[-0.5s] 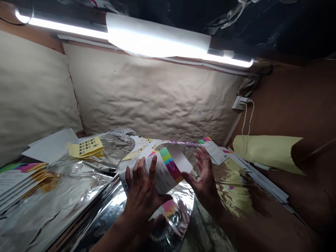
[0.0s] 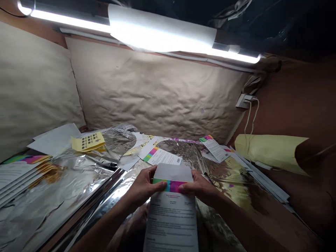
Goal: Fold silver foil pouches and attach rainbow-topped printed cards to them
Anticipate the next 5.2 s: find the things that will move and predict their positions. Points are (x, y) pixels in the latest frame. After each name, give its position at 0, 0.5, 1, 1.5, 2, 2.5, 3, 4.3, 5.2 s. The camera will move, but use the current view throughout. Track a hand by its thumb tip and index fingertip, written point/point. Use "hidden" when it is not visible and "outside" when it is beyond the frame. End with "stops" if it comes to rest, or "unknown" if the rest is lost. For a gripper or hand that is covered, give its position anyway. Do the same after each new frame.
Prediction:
rainbow-topped printed card pouch: (171, 213) (167, 231) (166, 240) (170, 244) (181, 237) (176, 239) (168, 244) (167, 242) (165, 220)
left hand: (169, 182)/(169, 167) (160, 187)/(166, 176) (161, 196)/(165, 196) (157, 214)/(168, 204) (160, 197)/(170, 185) (161, 200)/(174, 198) (164, 205)/(175, 205) (172, 213)/(171, 183) (169, 182)/(170, 187)
right hand: (181, 189)/(173, 179) (178, 190)/(172, 180) (175, 197)/(170, 195) (177, 213)/(170, 200) (183, 191)/(178, 184) (184, 202)/(177, 195) (189, 211)/(178, 200) (184, 219)/(184, 207) (181, 170)/(178, 157)

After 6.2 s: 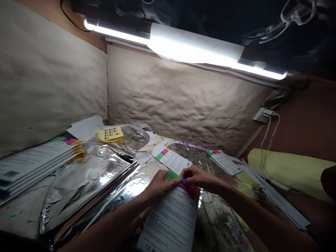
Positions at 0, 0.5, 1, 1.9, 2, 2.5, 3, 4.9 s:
rainbow-topped printed card pouch: (171, 213) (177, 208) (180, 205) (192, 209) (191, 209) (191, 215) (195, 188) hidden
rainbow-topped printed card: (173, 160) (173, 160) (173, 160) (173, 160) (173, 160) (173, 160) (173, 160) outside
left hand: (182, 180)/(181, 183) (179, 172)/(178, 176) (178, 169)/(178, 174) (179, 171)/(184, 175) (173, 163)/(185, 176) (182, 178)/(176, 177) (177, 167)/(178, 182) unknown
right hand: (183, 184)/(183, 182) (195, 159)/(195, 153) (190, 172)/(183, 176) (192, 179)/(185, 177) (194, 179)/(185, 174) (191, 190)/(180, 190) (203, 170)/(196, 167) outside

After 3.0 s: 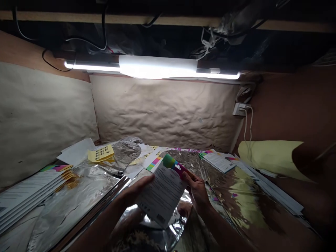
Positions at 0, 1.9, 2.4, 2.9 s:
rainbow-topped printed card pouch: (164, 191) hidden hidden (19, 188)
rainbow-topped printed card: (154, 163) (295, 122) (215, 159) hidden
right hand: (183, 173)/(179, 171) (321, 117)/(325, 108) (221, 161)/(223, 158) unknown

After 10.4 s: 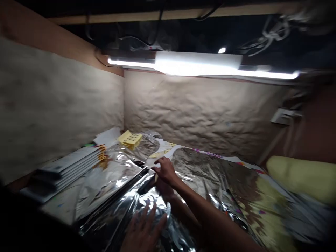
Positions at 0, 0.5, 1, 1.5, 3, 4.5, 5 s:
large silver foil sheet: (186, 193) (192, 186) (205, 194) (224, 205) (173, 205) (203, 186) (222, 234)
right hand: (153, 167)/(155, 165) outside outside (222, 229)/(216, 211) (163, 213)/(190, 180) (274, 203)/(253, 197) unknown

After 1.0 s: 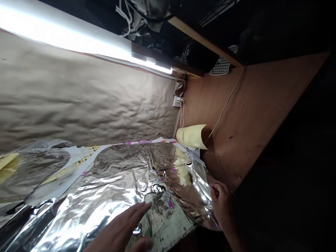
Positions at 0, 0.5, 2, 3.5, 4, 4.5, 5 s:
large silver foil sheet: (131, 185) (138, 189) (53, 247) (58, 208) (135, 217) (146, 217) (158, 181)
left hand: (150, 225)/(154, 197) (143, 174)/(136, 179) (43, 180)/(33, 187) unknown
right hand: (211, 185)/(208, 187) (133, 215)/(128, 202) outside/(75, 197) (133, 180)/(118, 184) unknown

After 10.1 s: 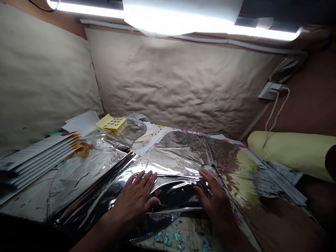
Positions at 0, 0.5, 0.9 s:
large silver foil sheet: (171, 195) (166, 194) (167, 225)
left hand: (158, 198)/(158, 175) (158, 198)/(155, 174) (154, 190)/(160, 175)
right hand: (198, 187)/(199, 172) (176, 205)/(173, 181) (184, 246)/(176, 215)

